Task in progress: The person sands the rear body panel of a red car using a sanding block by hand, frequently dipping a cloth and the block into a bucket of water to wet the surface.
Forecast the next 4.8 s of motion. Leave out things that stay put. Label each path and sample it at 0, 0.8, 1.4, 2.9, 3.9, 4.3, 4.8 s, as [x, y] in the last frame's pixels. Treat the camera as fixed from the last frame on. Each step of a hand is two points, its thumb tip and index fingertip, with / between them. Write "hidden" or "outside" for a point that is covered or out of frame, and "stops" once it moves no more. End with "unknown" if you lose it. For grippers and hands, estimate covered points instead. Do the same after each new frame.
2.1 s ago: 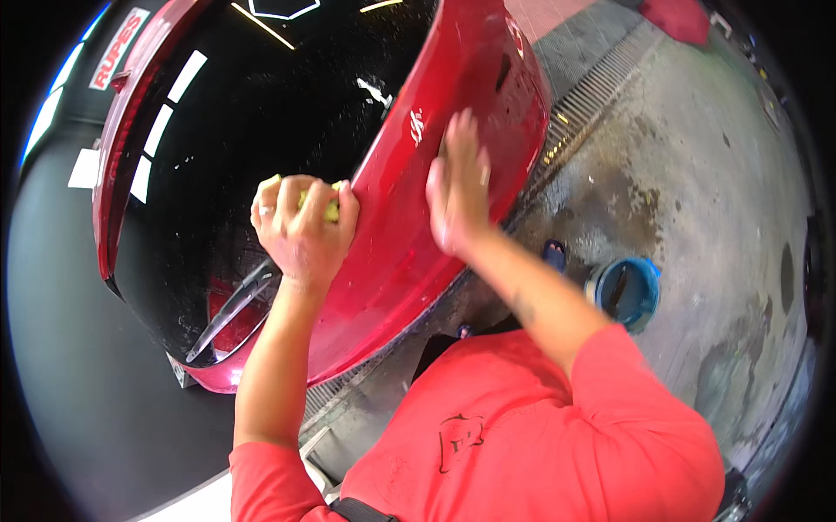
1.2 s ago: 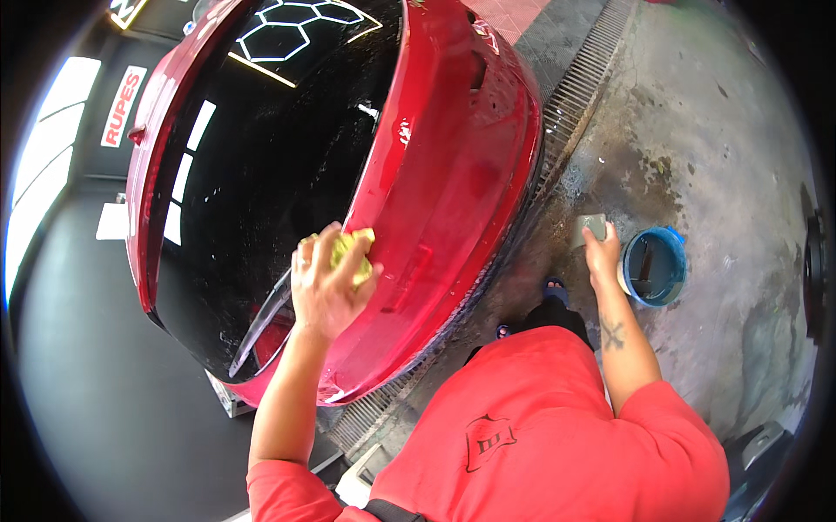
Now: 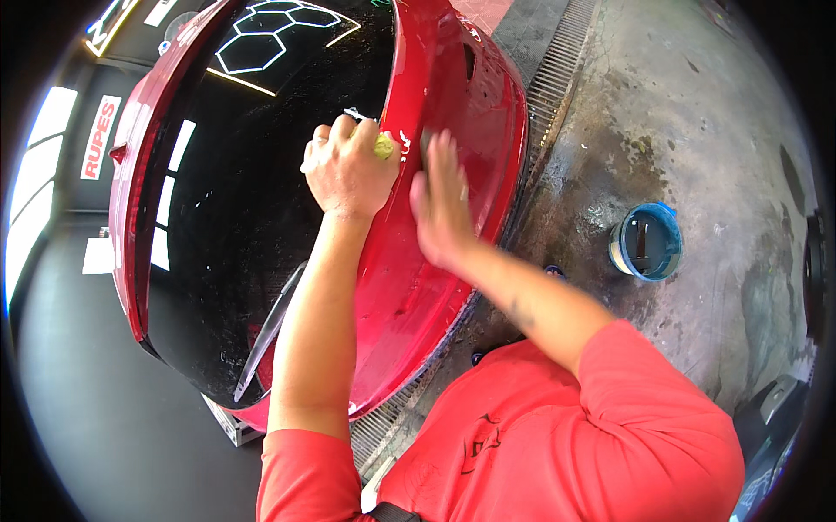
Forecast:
yellow cloth: [380, 147] [378, 150] [369, 163] [369, 172] [369, 149] [293, 224] [283, 349]
gray sanding block: [428, 150] [434, 85] [438, 30] [444, 80] [384, 224] [360, 290] [356, 296]
left hand: [387, 139]/[369, 141] [382, 145]/[381, 138] [373, 150]/[373, 145] [377, 164]/[377, 157] [375, 145]/[371, 134] [307, 223]/[292, 222] [289, 337]/[279, 339]
right hand: [414, 182]/[439, 138] [425, 112]/[442, 81] [434, 48]/[444, 29] [440, 91]/[441, 56] [429, 43]/[423, 30] [371, 328]/[347, 296] [345, 339]/[330, 313]

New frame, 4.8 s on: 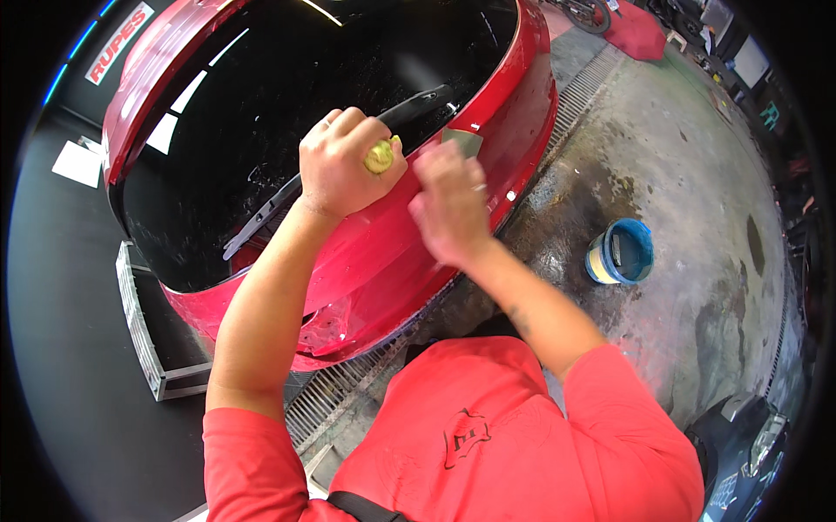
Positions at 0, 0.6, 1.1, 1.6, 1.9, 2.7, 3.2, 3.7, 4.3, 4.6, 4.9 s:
yellow cloth: [376, 157] [364, 152] [405, 152] [514, 78] [427, 146] [406, 175] [404, 160] [381, 184] [369, 197] [368, 198] [376, 184]
gray sanding block: [460, 145] [478, 137] [529, 194] [566, 211] [552, 82] [480, 147] [540, 87] [545, 62] [510, 110] [523, 67] [553, 34]
left hand: [394, 143]/[383, 140] [396, 166]/[396, 155] [449, 185]/[441, 177] [517, 84]/[507, 77] [449, 171]/[441, 175] [423, 193]/[423, 175] [421, 195]/[424, 176] [403, 218]/[408, 194] [392, 232]/[396, 209] [392, 230]/[397, 208] [398, 224]/[402, 200]
right hand: [416, 197]/[423, 156] [479, 125]/[511, 112] [545, 181]/[547, 178] [561, 218]/[561, 201] [546, 98]/[553, 85] [459, 164]/[487, 145] [527, 97]/[534, 91] [537, 74]/[542, 68] [506, 112]/[523, 94] [516, 80]/[531, 68] [543, 42]/[541, 40]

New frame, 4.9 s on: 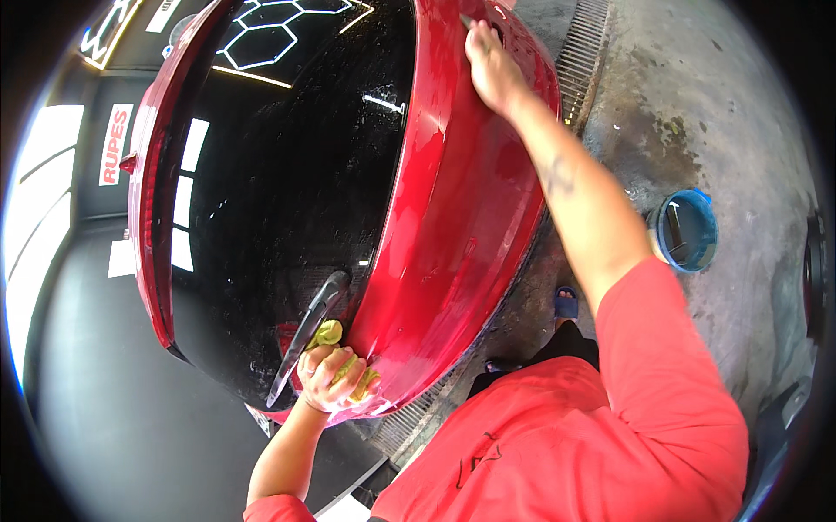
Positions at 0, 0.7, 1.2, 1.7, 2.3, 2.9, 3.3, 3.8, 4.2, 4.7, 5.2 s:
yellow cloth: [341, 356] [341, 356] [356, 352] [356, 346] [366, 348] [344, 363] [344, 363] [347, 362] [343, 363] [341, 365] [346, 359]
gray sanding block: [468, 26] [443, 167] [411, 302] hidden hidden [382, 380] [380, 382] [399, 330] [417, 279] [417, 320] hidden
left hand: [375, 377]/[364, 370] [359, 367]/[358, 364] [365, 349]/[363, 354] [363, 343]/[358, 345] [370, 344]/[362, 346] [352, 352]/[345, 362] [353, 353]/[346, 359] [358, 354]/[354, 359] [357, 357]/[352, 364] stops
right hand: [456, 55]/[461, 38] [427, 205]/[445, 152] [395, 332]/[429, 287] [459, 256]/[478, 207] [398, 339]/[433, 301] [358, 389]/[369, 360] [354, 392]/[367, 357] [388, 333]/[410, 295] [413, 308]/[416, 270] [405, 319]/[428, 282] [431, 219]/[459, 169]

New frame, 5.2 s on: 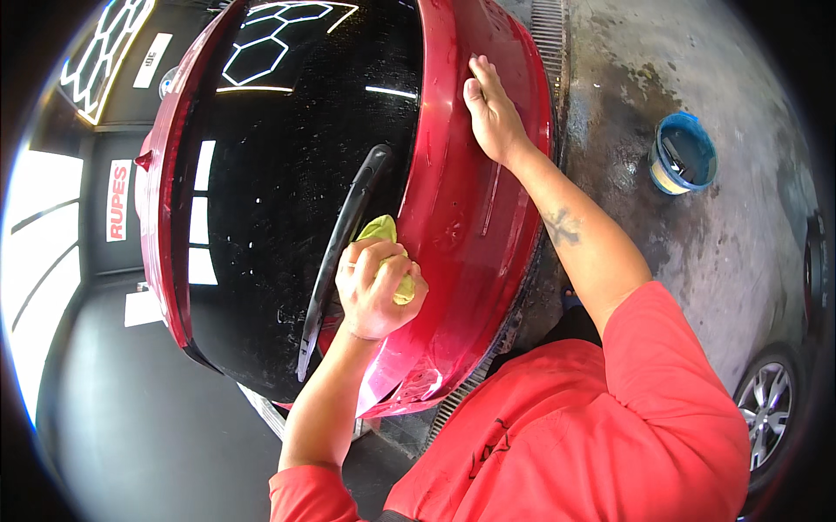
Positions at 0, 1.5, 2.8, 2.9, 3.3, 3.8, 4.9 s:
yellow cloth: [391, 264] [330, 388] [332, 384] [330, 384] [341, 377] [378, 288] [423, 108]
left hand: [407, 268]/[406, 265] [344, 386]/[336, 397] [346, 386]/[338, 396] [345, 386]/[336, 396] [359, 374]/[354, 384] [401, 292]/[397, 300] [459, 128]/[462, 98]
right hand: [460, 104]/[473, 72] [423, 300]/[456, 253] [407, 304]/[435, 253] [386, 361]/[402, 326] [411, 288]/[428, 240] [445, 218]/[456, 164] outside

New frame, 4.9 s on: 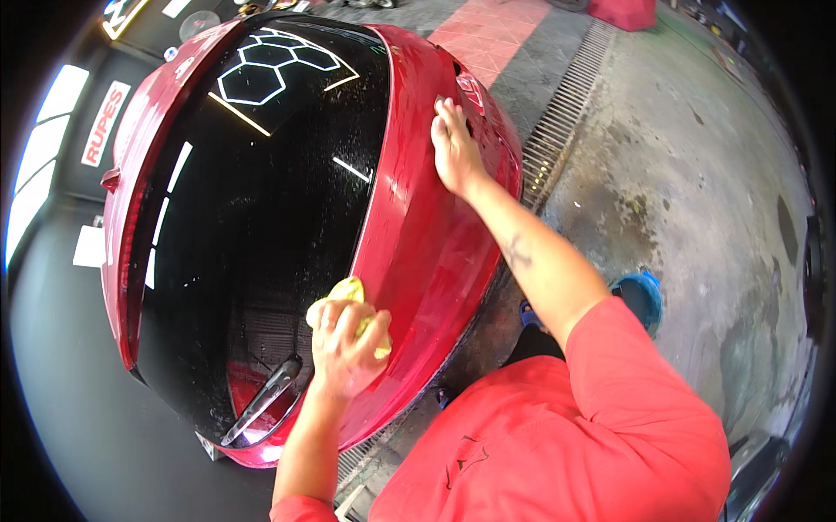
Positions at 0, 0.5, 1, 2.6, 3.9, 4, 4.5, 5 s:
yellow cloth: [350, 313] [371, 264] [390, 255] [330, 284] [252, 387] [252, 377] [249, 372] [281, 294]
gray sanding block: hidden hidden hidden [406, 487] [290, 429] [297, 417] [343, 339] [334, 345]
left hand: [376, 337]/[385, 320] [396, 288]/[403, 271] [413, 280]/[413, 258] [412, 478]/[403, 485] [296, 391]/[281, 428] [311, 372]/[292, 414] [370, 304]/[324, 348] [384, 305]/[337, 312]
right hand: [429, 134]/[437, 111] [431, 90]/[439, 69] [433, 103]/[434, 78] [374, 291]/[318, 311] [248, 405]/[250, 393] [250, 403]/[251, 391] [239, 396]/[247, 383] [287, 301]/[270, 307]

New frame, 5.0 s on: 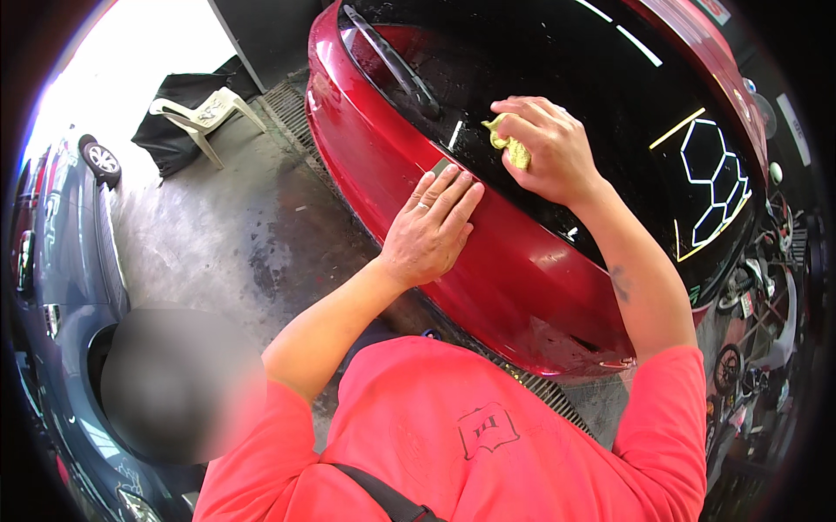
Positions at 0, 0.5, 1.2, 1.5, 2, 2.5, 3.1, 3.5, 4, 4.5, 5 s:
yellow cloth: [511, 142] [459, 85] [353, 10] [346, 14] [349, 25] [348, 18] [347, 105] [341, 69] [339, 50] [386, 134] [364, 127]
gray sanding block: [443, 172] [399, 126] [350, 79] [375, 131] [349, 90] [328, 58] [336, 75] [354, 79] [353, 85] [353, 92] hidden
left hand: [468, 231]/[476, 187] [413, 173]/[407, 132] [381, 123]/[380, 94] [386, 170]/[397, 134] [352, 100]/[356, 74] [354, 92]/[354, 67] [342, 106]/[351, 76] [345, 121]/[360, 87] [344, 116]/[364, 81] [344, 129]/[364, 94] [349, 102]/[360, 67]
right hand: [501, 144]/[503, 128] [430, 98]/[446, 82] [332, 19]/[354, 12] [328, 20]/[348, 14] [329, 32]/[344, 26] [326, 23]/[342, 21] [348, 108]/[341, 86] [340, 67]/[342, 59] [340, 50]/[340, 40] [362, 152]/[387, 129] [366, 136]/[358, 117]

